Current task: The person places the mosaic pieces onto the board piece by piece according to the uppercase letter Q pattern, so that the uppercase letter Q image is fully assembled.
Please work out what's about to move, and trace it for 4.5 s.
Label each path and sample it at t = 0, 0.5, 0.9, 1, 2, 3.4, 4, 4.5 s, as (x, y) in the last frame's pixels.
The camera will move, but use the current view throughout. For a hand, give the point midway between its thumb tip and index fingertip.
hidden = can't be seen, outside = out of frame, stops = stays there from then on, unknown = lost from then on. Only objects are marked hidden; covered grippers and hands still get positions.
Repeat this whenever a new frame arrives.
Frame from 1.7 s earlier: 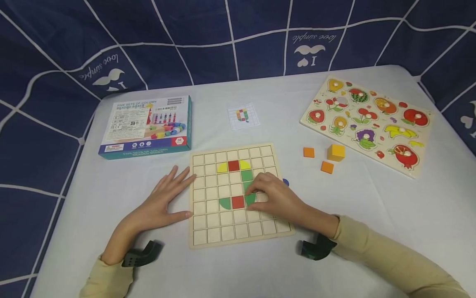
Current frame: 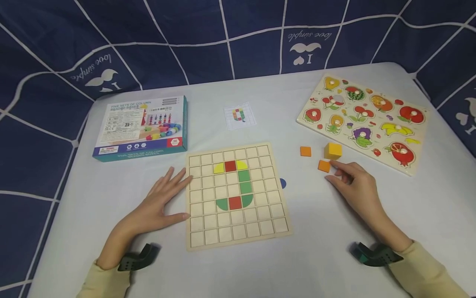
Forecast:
orange square tile: (324, 166) (318, 169) (302, 170) (284, 169) (219, 178) stops
orange square tile: (306, 151) (306, 151) (306, 151) (306, 151) (306, 151) (303, 152) (301, 163) (297, 165)
right hand: (330, 172) (325, 174) (307, 175) (289, 174) (220, 181) (295, 156) (292, 158) (289, 161)

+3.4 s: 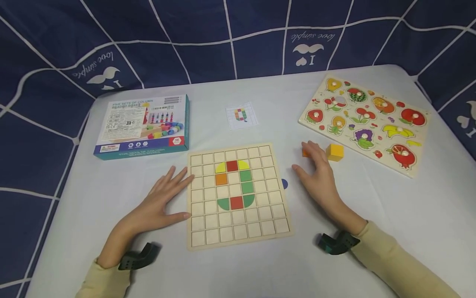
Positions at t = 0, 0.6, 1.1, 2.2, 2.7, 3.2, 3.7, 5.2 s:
orange square tile: (306, 152) (303, 163) (299, 165) (223, 185) (221, 190) stops
right hand: (297, 156) (294, 159) (291, 162) (210, 187) (214, 191) (215, 194) (273, 177) (289, 182)

